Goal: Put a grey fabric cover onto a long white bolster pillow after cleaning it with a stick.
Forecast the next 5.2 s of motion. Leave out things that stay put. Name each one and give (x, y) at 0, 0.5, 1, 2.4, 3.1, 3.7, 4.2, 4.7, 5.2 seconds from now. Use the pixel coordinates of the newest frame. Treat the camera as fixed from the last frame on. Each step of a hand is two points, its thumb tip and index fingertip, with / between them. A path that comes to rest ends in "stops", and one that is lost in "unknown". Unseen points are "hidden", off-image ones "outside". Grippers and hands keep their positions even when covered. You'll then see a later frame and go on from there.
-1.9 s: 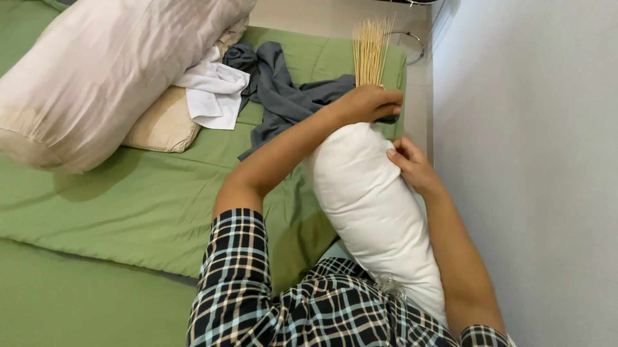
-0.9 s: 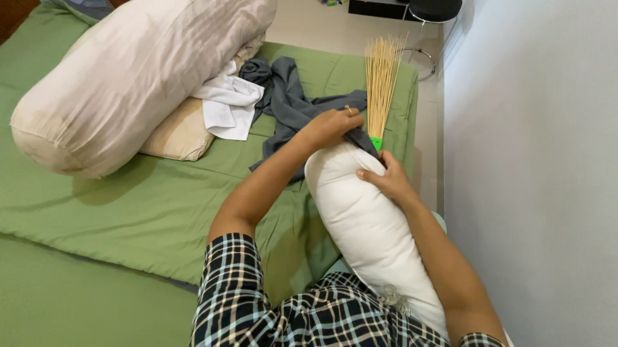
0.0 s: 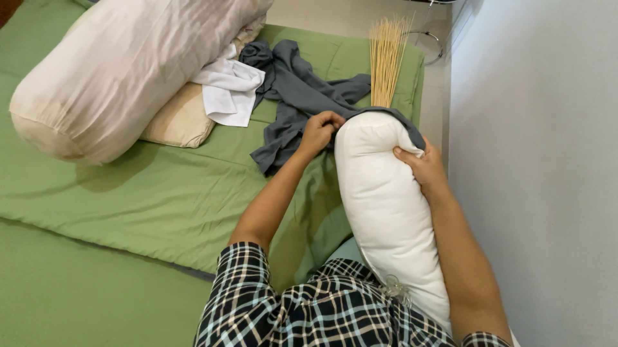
long white bolster pillow: (391, 217) (391, 220) (396, 224) (400, 234) (402, 232) (400, 234) (416, 238) (424, 248) (417, 252)
grey fabric bolster cover: (304, 104) (304, 110) (307, 110) (324, 125) (328, 125) (339, 120) (339, 119) (357, 118) (348, 129)
left hand: (331, 129)/(340, 119) (359, 133)/(354, 120) (358, 135)/(353, 122) (334, 182)/(338, 175) (353, 182)/(350, 180) (358, 180)/(352, 169) (390, 188)/(375, 150) (394, 173)/(399, 158) (393, 201)/(404, 186)
right hand: (394, 151)/(399, 137) (412, 136)/(410, 139) (404, 148)/(416, 158) (425, 159)/(430, 157) (425, 171)/(432, 174) (433, 163)/(441, 169) (430, 174)/(429, 160) (433, 195)/(431, 191) (405, 187)/(424, 161)

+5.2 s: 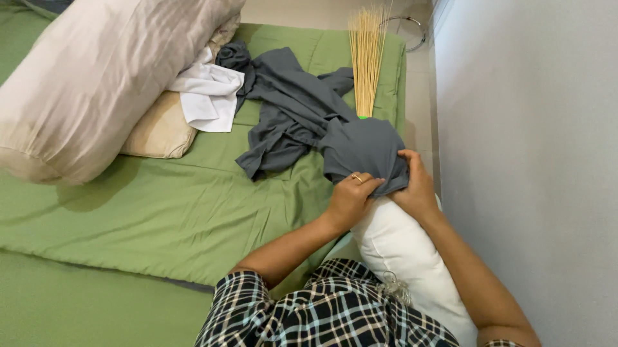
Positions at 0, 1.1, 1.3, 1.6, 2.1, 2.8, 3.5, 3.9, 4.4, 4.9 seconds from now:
long white bolster pillow: (401, 246) (406, 232) (436, 212) (435, 195) (374, 217) (376, 208) (387, 204) (395, 203) (398, 210) (385, 213)
grey fabric bolster cover: (323, 125) (324, 119) (383, 85) (389, 45) (316, 104) (322, 106) (329, 106) (340, 90) (334, 102) (328, 106)
left hand: (374, 196)/(383, 181) (361, 196)/(349, 185) (380, 158)/(382, 140) (373, 116)/(384, 111) (319, 136)/(308, 119) (334, 134)/(320, 115) (321, 136)/(320, 134) (367, 119)/(367, 122) (389, 163)/(378, 164) (339, 144)/(339, 131)
right hand: (386, 180)/(402, 152) (424, 189)/(415, 196) (452, 175)/(477, 148) (404, 166)/(454, 131) (320, 183)/(323, 160) (348, 140)/(358, 145) (370, 150)/(387, 136) (369, 133)/(391, 96) (396, 121)/(393, 111) (375, 149)/(363, 137)

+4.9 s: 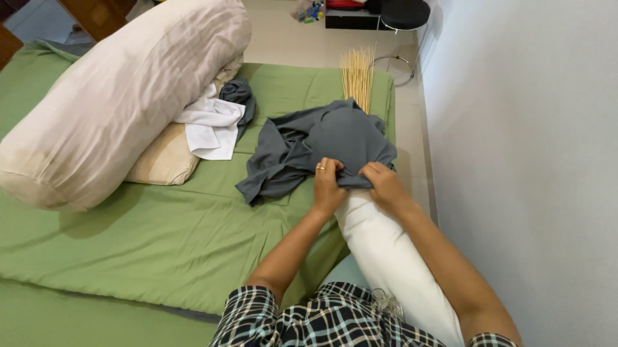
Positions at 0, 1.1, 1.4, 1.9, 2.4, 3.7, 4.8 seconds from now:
long white bolster pillow: (386, 249) (395, 249) (397, 256) (393, 239) (417, 216) (371, 240) (378, 239)
grey fabric bolster cover: (328, 145) (334, 145) (335, 150) (323, 146) (355, 86) (283, 144) (313, 146)
left hand: (340, 179)/(339, 168) (361, 177)/(360, 182) (385, 207)/(379, 214) (336, 193)/(313, 187) (348, 157)/(348, 150) (350, 191)/(328, 153) (321, 194)/(312, 164)
right hand: (374, 185)/(362, 174) (373, 184)/(391, 156) (399, 173)/(400, 165) (399, 198)/(390, 194) (370, 176)/(391, 156) (354, 160)/(354, 161) (381, 170)/(369, 144)

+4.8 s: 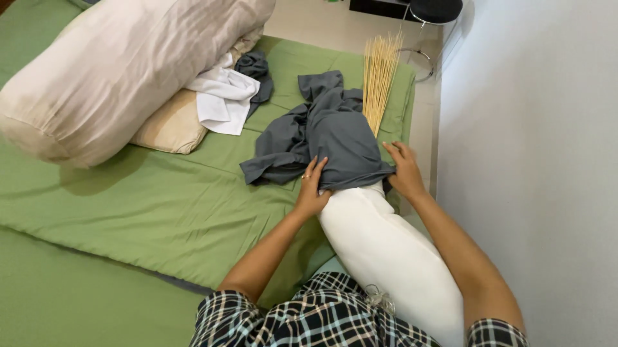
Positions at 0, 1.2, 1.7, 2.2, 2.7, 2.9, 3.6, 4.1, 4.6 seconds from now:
long white bolster pillow: (381, 241) (382, 249) (366, 248) (363, 243) (367, 249) (367, 247) (368, 249) (369, 245) (357, 237)
grey fabric bolster cover: (328, 140) (326, 143) (317, 153) (325, 152) (322, 153) (323, 150) (326, 150) (329, 153) (325, 155)
left hand: (330, 190)/(324, 158) (358, 194)/(358, 189) (352, 207)/(351, 191) (316, 195)/(321, 180) (356, 205)/(341, 197) (350, 197)/(338, 194) (345, 201)/(335, 199) (337, 210)/(338, 198) (310, 204)/(312, 194)
right hand: (393, 172)/(385, 145) (379, 192)/(376, 171) (378, 192)/(366, 188) (371, 199)/(368, 197) (377, 195)/(373, 171) (379, 193)/(373, 179) (357, 210)/(365, 203) (372, 202)/(372, 196) (367, 201)/(368, 193)

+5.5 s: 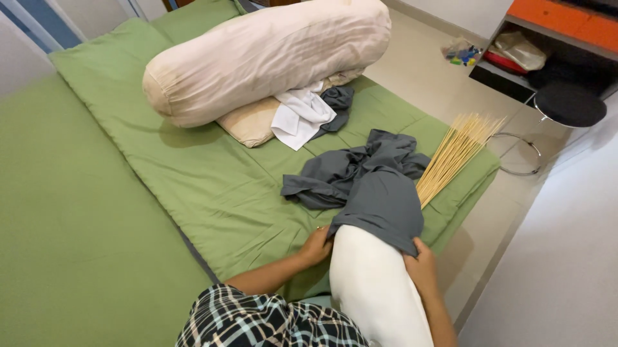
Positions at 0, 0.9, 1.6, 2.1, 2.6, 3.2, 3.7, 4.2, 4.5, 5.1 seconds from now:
long white bolster pillow: (372, 270) (404, 281) (385, 289) (394, 298) (395, 291) (406, 295) (408, 294) (416, 282) (392, 285) (384, 284)
grey fabric bolster cover: (372, 188) (372, 174) (372, 178) (373, 182) (388, 180) (389, 190) (386, 185) (406, 157) (370, 157) (367, 168)
left hand: (332, 239)/(339, 226) (394, 252)/(386, 244) (375, 243)/(376, 215) (365, 263)/(383, 237) (362, 254)/(371, 225) (360, 251)/(361, 225) (370, 261)/(380, 249) (364, 179)/(362, 162) (374, 194)/(377, 182) (381, 236)/(386, 208)
right hand: (405, 248)/(412, 237) (403, 232)/(413, 203) (375, 252)/(387, 245) (408, 247)/(402, 225) (405, 247)/(403, 238) (446, 259)/(432, 253) (419, 270)/(441, 249) (383, 243)/(406, 204) (370, 262)/(367, 234) (412, 236)/(409, 223)

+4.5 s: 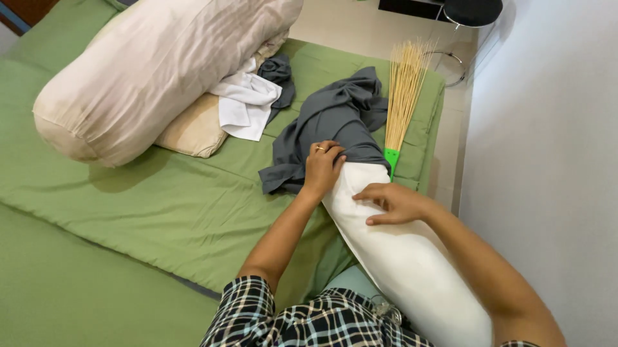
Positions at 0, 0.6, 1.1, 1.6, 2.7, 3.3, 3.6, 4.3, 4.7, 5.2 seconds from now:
long white bolster pillow: (391, 236) (384, 238) (385, 240) (382, 241) (420, 202) (383, 213) (380, 219) (391, 227) stops
grey fabric bolster cover: (328, 125) (330, 136) (340, 137) (336, 136) (368, 101) (332, 124) (334, 121) (359, 128) (363, 127) (355, 126)
left hand: (345, 159)/(343, 147) (366, 196)/(362, 168) (351, 196)/(355, 186) (342, 191)/(340, 180) (386, 134)/(391, 118) (361, 151)/(353, 130) (357, 163)/(354, 145) (371, 171)/(377, 158) (391, 198)/(388, 191) (374, 184)/(377, 174)
right hand: (367, 224)/(353, 199) (393, 185)/(386, 174) (386, 195)/(387, 175) (387, 195)/(380, 188) (444, 135)/(450, 126) (392, 158)/(398, 136) (385, 159)/(379, 148) (378, 183)/(400, 150) (397, 173)/(411, 157) (398, 180)/(389, 172)

